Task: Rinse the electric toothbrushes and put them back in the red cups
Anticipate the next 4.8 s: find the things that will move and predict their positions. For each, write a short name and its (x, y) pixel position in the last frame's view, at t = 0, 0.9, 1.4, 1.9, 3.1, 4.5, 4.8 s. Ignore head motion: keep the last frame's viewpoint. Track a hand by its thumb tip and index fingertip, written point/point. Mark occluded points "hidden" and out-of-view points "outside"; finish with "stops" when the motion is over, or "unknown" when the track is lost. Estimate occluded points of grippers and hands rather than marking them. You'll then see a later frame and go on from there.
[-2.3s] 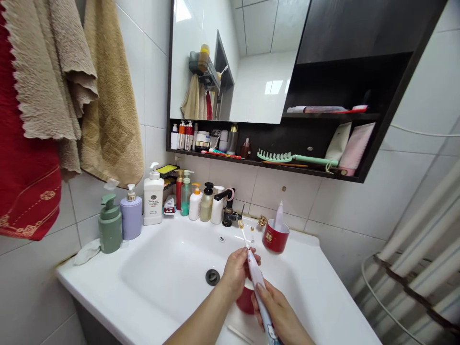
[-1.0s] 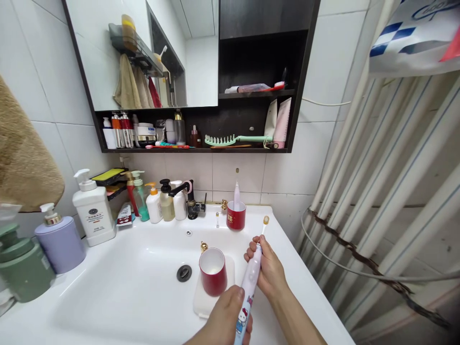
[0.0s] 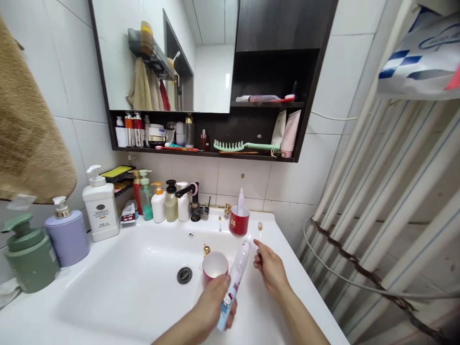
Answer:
Hello Kitty electric toothbrush: (234, 285) (203, 254) (203, 258) (207, 264) (237, 302) (233, 296) (234, 296)
pale yellow-bristled brush head: (259, 232) (226, 224) (214, 222) stops
grey-bristled brush head: (220, 223) (220, 223) (220, 223) (219, 226) (260, 240) (252, 235) (253, 234)
left hand: (229, 275)/(231, 294) (200, 252)/(209, 262) (201, 253)/(207, 267) (204, 260)/(209, 274) (230, 305)/(229, 321) (226, 297)/(228, 314) (227, 295)/(231, 312)

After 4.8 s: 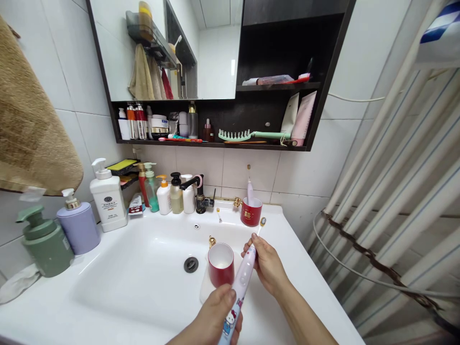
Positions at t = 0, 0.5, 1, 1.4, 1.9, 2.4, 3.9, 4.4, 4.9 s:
Hello Kitty electric toothbrush: (240, 289) (239, 287) (236, 281) (227, 240) (226, 246) (285, 212) (278, 205) stops
pink and blue electric toothbrush: (250, 195) (250, 195) (250, 195) (250, 195) (250, 195) (250, 195) (226, 241) (233, 252) (244, 265)
red cup with gold ornament: (221, 265) (221, 265) (221, 265) (221, 265) (228, 275) (286, 239) (279, 223) stops
red cup with gold ornament: (251, 212) (251, 212) (251, 212) (251, 212) (251, 212) (251, 212) (234, 273) (230, 264) (230, 264)
grey-bristled brush head: (261, 227) (262, 224) (257, 222) (246, 193) (227, 208) (288, 180) (280, 178) stops
yellow-bristled brush head: (249, 172) (249, 172) (249, 172) (249, 172) (249, 172) (249, 172) (219, 210) (237, 193) (267, 220)
left hand: (233, 287)/(237, 304) (237, 289)/(238, 299) (235, 284)/(236, 293) (216, 251)/(220, 251) (223, 276)/(229, 276) (282, 234)/(284, 237) (229, 275)/(236, 271) (223, 242)/(231, 246) (241, 263)/(242, 278)
right hand: (252, 235)/(249, 246) (254, 233)/(247, 244) (250, 236)/(240, 245) (229, 222)/(230, 212) (223, 236)/(224, 221) (280, 202)/(278, 201) (222, 242)/(221, 242) (229, 231)/(226, 234) (258, 227)/(254, 232)

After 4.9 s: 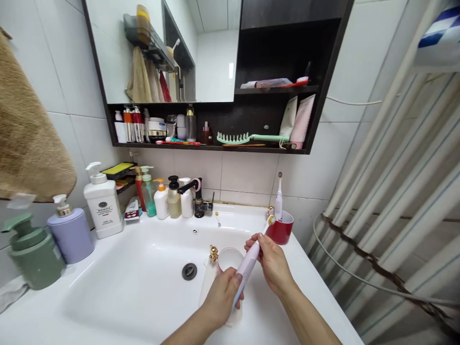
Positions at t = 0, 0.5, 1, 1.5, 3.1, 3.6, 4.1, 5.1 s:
pink and blue electric toothbrush: (244, 273) (246, 294) (233, 259) (220, 271) (233, 259) (234, 259) (235, 258) (221, 275)
pale yellow-bristled brush head: (218, 218) (218, 218) (218, 218) (218, 218) (218, 218) (217, 217) (216, 215) (200, 219)
yellow-bristled brush head: (268, 225) (268, 224) (222, 197) (195, 223) hidden (228, 214) (226, 219) (226, 219)
left hand: (242, 272)/(243, 287) (243, 272)/(254, 296) (231, 250)/(237, 255) (204, 229)/(206, 233) (218, 220)/(217, 223) (226, 217)/(226, 216) (219, 223)/(217, 224) (211, 224)/(206, 232)
right hand: (259, 233)/(255, 239) (262, 233)/(260, 241) (233, 254)/(228, 241) (223, 277)/(219, 275) (235, 268)/(230, 256) unknown

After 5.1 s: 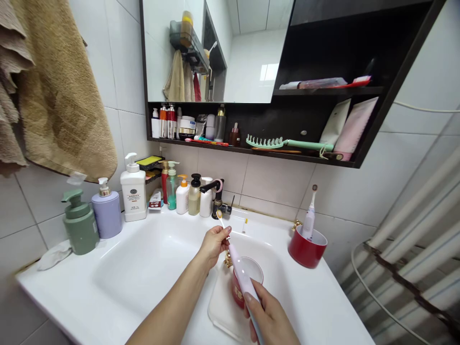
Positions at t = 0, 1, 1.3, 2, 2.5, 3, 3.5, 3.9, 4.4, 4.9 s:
pink and blue electric toothbrush: (245, 287) (251, 280) (251, 288) (270, 260) (254, 257) (280, 215) (275, 211) stops
red cup with gold ornament: (244, 286) (244, 286) (244, 286) (244, 286) (249, 286) (274, 237) (272, 232) stops
pale yellow-bristled brush head: (221, 221) (232, 220) (232, 220) (289, 203) (257, 219) (284, 187) (276, 185) stops
left hand: (232, 228)/(226, 236) (242, 229)/(241, 239) (242, 229)/(242, 239) (247, 259)/(247, 255) (246, 290)/(246, 282) (274, 238)/(273, 233) (270, 232)/(268, 219) (296, 220)/(271, 183) (255, 200)/(277, 237) (249, 259)/(252, 282)
right hand: (246, 289)/(240, 281) (249, 286)/(243, 272) (251, 284)/(241, 287) (267, 250)/(262, 252) (252, 253)/(252, 262) (275, 215)/(276, 214) (279, 218)/(281, 210) (299, 220)/(325, 194) (324, 222)/(305, 252) (308, 245)/(309, 244)

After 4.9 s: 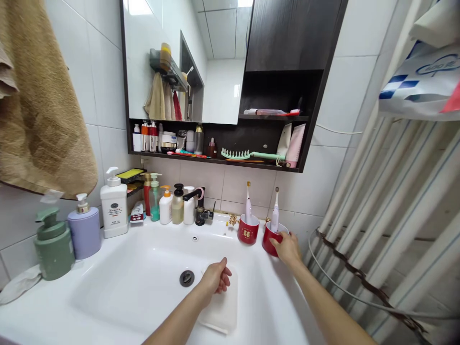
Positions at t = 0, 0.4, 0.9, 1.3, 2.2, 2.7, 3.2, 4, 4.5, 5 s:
Hello Kitty electric toothbrush: (275, 221) (266, 245) (213, 260) (204, 255) (235, 296) (234, 300) (235, 303) (232, 301) (221, 269) (222, 271)
red cup with gold ornament: (274, 240) (263, 268) (222, 282) (217, 276) stops
grey-bristled brush head: (277, 196) (270, 209) (207, 227) (191, 204) (258, 237) (260, 240) (261, 243) (260, 237) (217, 225) (218, 227)
left hand: (227, 253)/(230, 273) (227, 265)/(227, 270) (217, 264)/(217, 260) (206, 241)/(207, 241) (238, 269)/(247, 289) (238, 271)/(247, 294) (239, 272)/(247, 296) (232, 266)/(245, 295) (214, 246)/(229, 259) (216, 246)/(230, 263)
right hand: (272, 236)/(274, 235) (263, 271)/(264, 270) (223, 285)/(224, 288) (224, 271)/(223, 264) (250, 244)/(247, 249) (252, 244)/(251, 251) (253, 246)/(252, 253) (250, 238)/(248, 243) (216, 220)/(217, 218) (221, 231)/(223, 230)

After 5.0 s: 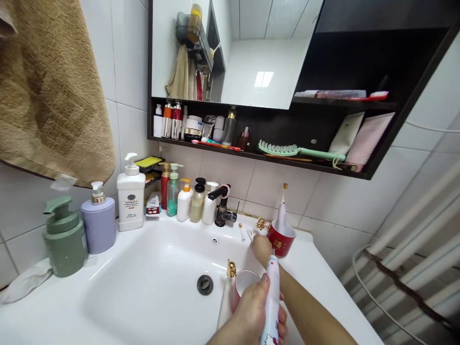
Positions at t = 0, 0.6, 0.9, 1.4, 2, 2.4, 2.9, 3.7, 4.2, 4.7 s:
Hello Kitty electric toothbrush: (272, 305) outside outside outside outside outside outside outside (295, 339) (294, 341)
yellow-bristled brush head: (251, 236) (323, 268) (324, 268) (323, 272) (322, 272) (321, 269) (320, 266) (324, 262) (324, 263) (318, 260)
left hand: (260, 268)/(280, 294) (295, 310)/(308, 344) (297, 311)/(306, 342) (298, 317)/outside (293, 310)/(304, 341) (292, 306)/(307, 344) (290, 305)/outside (291, 306)/outside (296, 315)/(294, 336) (294, 311)/(300, 339)
right hand: (250, 239)/(251, 236) (313, 272)/(314, 277) (315, 272)/(315, 276) (313, 272)/(313, 280) (313, 271)/(312, 280) (311, 273)/(313, 284) (310, 274)/(306, 286) (313, 271)/(310, 285) (312, 273)/(306, 284) (309, 272)/(302, 282)

